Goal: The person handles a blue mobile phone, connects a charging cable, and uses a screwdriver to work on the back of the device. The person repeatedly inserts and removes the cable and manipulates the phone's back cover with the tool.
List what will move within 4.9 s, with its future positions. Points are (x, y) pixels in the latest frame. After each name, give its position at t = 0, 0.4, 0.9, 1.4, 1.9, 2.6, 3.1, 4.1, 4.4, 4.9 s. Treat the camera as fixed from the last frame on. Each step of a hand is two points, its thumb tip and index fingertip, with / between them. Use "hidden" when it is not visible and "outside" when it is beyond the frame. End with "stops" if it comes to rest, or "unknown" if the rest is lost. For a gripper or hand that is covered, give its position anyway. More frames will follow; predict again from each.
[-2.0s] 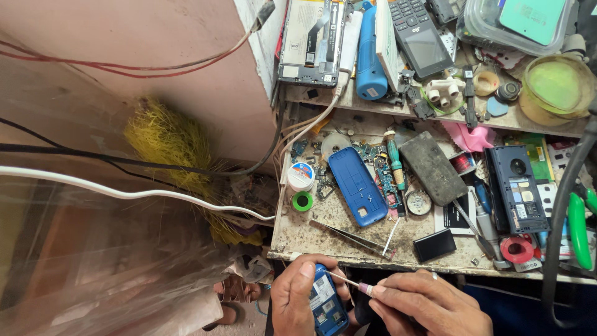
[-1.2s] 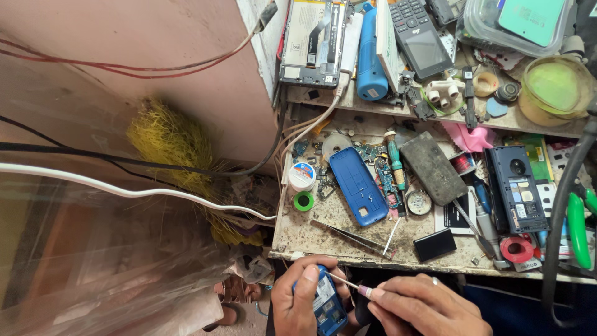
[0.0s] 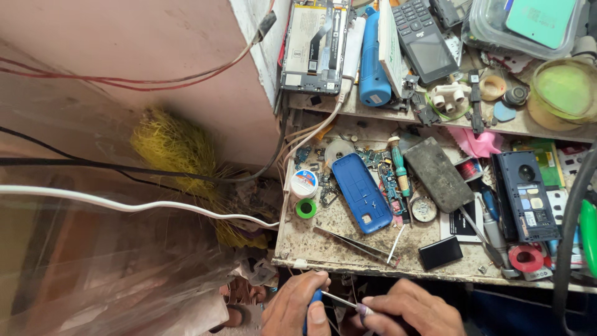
blue mobile phone: (312, 306) (305, 307) (307, 300) (309, 301) (312, 305) (296, 301) (282, 298) (338, 292) (333, 288) (332, 282)
purple-handled screwdriver: (362, 309) (356, 314) (358, 311) (357, 310) (359, 311) (412, 262) (390, 208) (375, 276) stops
left hand: (316, 296)/(319, 276) (312, 303)/(311, 278) (311, 297)/(311, 273) (316, 301)/(312, 275) (320, 302)/(316, 279) (283, 283)/(286, 259) (277, 279)/(281, 263) (354, 290)/(342, 247) (351, 285)/(334, 242) (340, 275)/(325, 236)
right hand: (366, 315)/(369, 298) (369, 324)/(373, 310) (365, 317)/(368, 300) (363, 315)/(363, 302) (367, 316)/(365, 308) (415, 278)/(416, 255) (386, 210)/(387, 200) (347, 279)/(346, 267) (349, 284)/(344, 265) (384, 291)/(391, 259)

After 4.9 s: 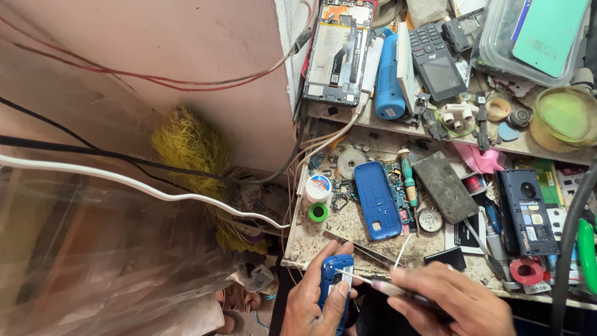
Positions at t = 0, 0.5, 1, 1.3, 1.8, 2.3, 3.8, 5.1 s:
blue mobile phone: (336, 287) (334, 285) (326, 285) (331, 282) (330, 278) (328, 278) stops
purple-handled screwdriver: (379, 285) (372, 281) (366, 280) (373, 281) (372, 284) (371, 285) (366, 295) (369, 295)
left hand: (344, 280)/(330, 243) (342, 277)/(329, 243) (335, 280)/(323, 245) (341, 278)/(329, 243) (340, 276)/(329, 242) (337, 276)/(326, 242) (326, 284)/(317, 244) (330, 285)/(322, 245)
right hand: (388, 296)/(396, 265) (384, 288)/(390, 279) (385, 288)/(388, 276) (391, 288)/(393, 275) (384, 295)/(385, 284) (381, 294)/(381, 281) (378, 321)/(377, 284) (377, 316)/(371, 285)

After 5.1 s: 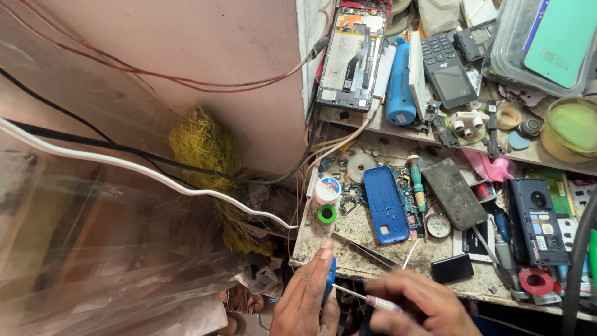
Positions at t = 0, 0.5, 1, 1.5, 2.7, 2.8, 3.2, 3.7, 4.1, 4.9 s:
blue mobile phone: (329, 280) (315, 288) (325, 286) (315, 284) (351, 298) (352, 297) (352, 291) (353, 296) (355, 333) outside
purple-handled screwdriver: (373, 301) (420, 225) (405, 229) (430, 250) (421, 270) (418, 270) (419, 269) (426, 288) (432, 322) outside
left hand: (335, 290)/(328, 248) (331, 282)/(318, 244) (341, 284)/(332, 247) (333, 280)/(325, 260) (363, 253)/(373, 251) (363, 250)/(375, 250) (362, 249)/(373, 251) (369, 272)/(374, 264) (375, 305)/(382, 295) (339, 333)/(335, 275)
right hand: (381, 322)/(375, 290) (406, 229)/(422, 227) (397, 231)/(407, 229) (431, 261)/(438, 242) (424, 285)/(434, 263) (423, 285)/(432, 265) (427, 283)/(440, 257) (446, 310)/(453, 289) outside/(455, 327) outside

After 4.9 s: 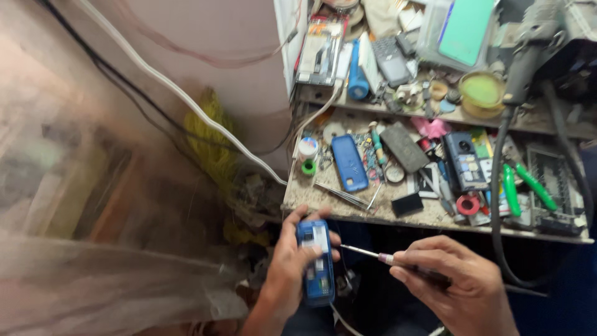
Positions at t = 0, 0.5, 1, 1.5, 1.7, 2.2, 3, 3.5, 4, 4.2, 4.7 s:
blue mobile phone: (316, 262) (301, 254) (298, 258) (295, 259) (295, 259) (294, 259) (291, 259) (290, 254) (290, 253) (289, 253) (273, 265)
purple-handled screwdriver: (385, 258) (345, 293) (330, 303) (329, 303) (329, 305) (329, 305) (326, 308) (326, 300) (325, 300) (323, 300) (364, 165)
left hand: (317, 243)/(312, 206) (286, 228)/(302, 207) (287, 230)/(299, 207) (280, 231)/(292, 208) (275, 232)/(293, 209) (275, 238)/(293, 210) (273, 242)/(291, 211) (265, 233)/(291, 205) (264, 233)/(290, 205) (283, 230)/(286, 204) (264, 240)/(273, 219)
right hand: (395, 273)/(396, 256) (357, 309)/(352, 292) (339, 316)/(333, 299) (336, 320)/(336, 304) (332, 328)/(332, 297) (329, 318)/(333, 305) (324, 308)/(328, 305) (324, 303)/(325, 301) (321, 306)/(321, 295) (322, 309)/(323, 297) (356, 172)/(360, 164)

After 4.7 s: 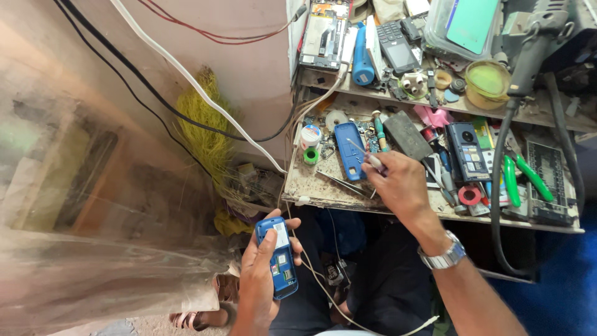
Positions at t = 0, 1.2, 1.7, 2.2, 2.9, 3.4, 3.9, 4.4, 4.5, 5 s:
blue mobile phone: (278, 258) (286, 248) (283, 249) (289, 242) (288, 246) (287, 247) stops
purple-handled screwdriver: (371, 159) (340, 254) (342, 254) (352, 245) (352, 244) (351, 247) (345, 251) (339, 255) (341, 253) (343, 250)
left hand: (270, 232)/(278, 211) (264, 234)/(274, 204) (261, 239)/(268, 206) (289, 247)/(291, 216) (289, 250)/(288, 217) (288, 251)/(287, 220) (287, 253)/(288, 221) (295, 258)/(289, 225) (295, 259)/(290, 224) (290, 257)/(287, 222)
right hand: (363, 165)/(367, 158) (328, 267)/(326, 272) (323, 269)/(324, 266) (335, 259)/(330, 256) (336, 259)/(331, 256) (331, 261)/(329, 258) (337, 263)/(333, 261) stops

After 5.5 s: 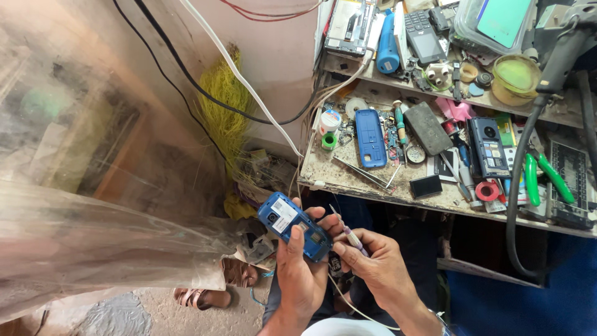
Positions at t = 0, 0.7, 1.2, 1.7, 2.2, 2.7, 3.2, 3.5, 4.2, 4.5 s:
blue mobile phone: (294, 227) (271, 222) (273, 223) (274, 228) (281, 229) (284, 227) (287, 230) stops
purple-handled screwdriver: (350, 234) (349, 251) (345, 249) (345, 250) (348, 253) (349, 251) stops
left hand: (292, 230)/(296, 203) (273, 227)/(266, 197) (274, 227)/(269, 197) (289, 232)/(274, 200) (300, 232)/(289, 202) (304, 232)/(293, 200) (308, 231)/(300, 201) stops
right hand: (340, 247)/(338, 246) (353, 263)/(357, 250) (349, 260)/(353, 246) (350, 261)/(355, 249) (349, 264)/(357, 250) (349, 259)/(358, 249) (348, 261)/(354, 249) (350, 256)/(351, 249) (347, 253)/(349, 246) (343, 256)/(345, 246)

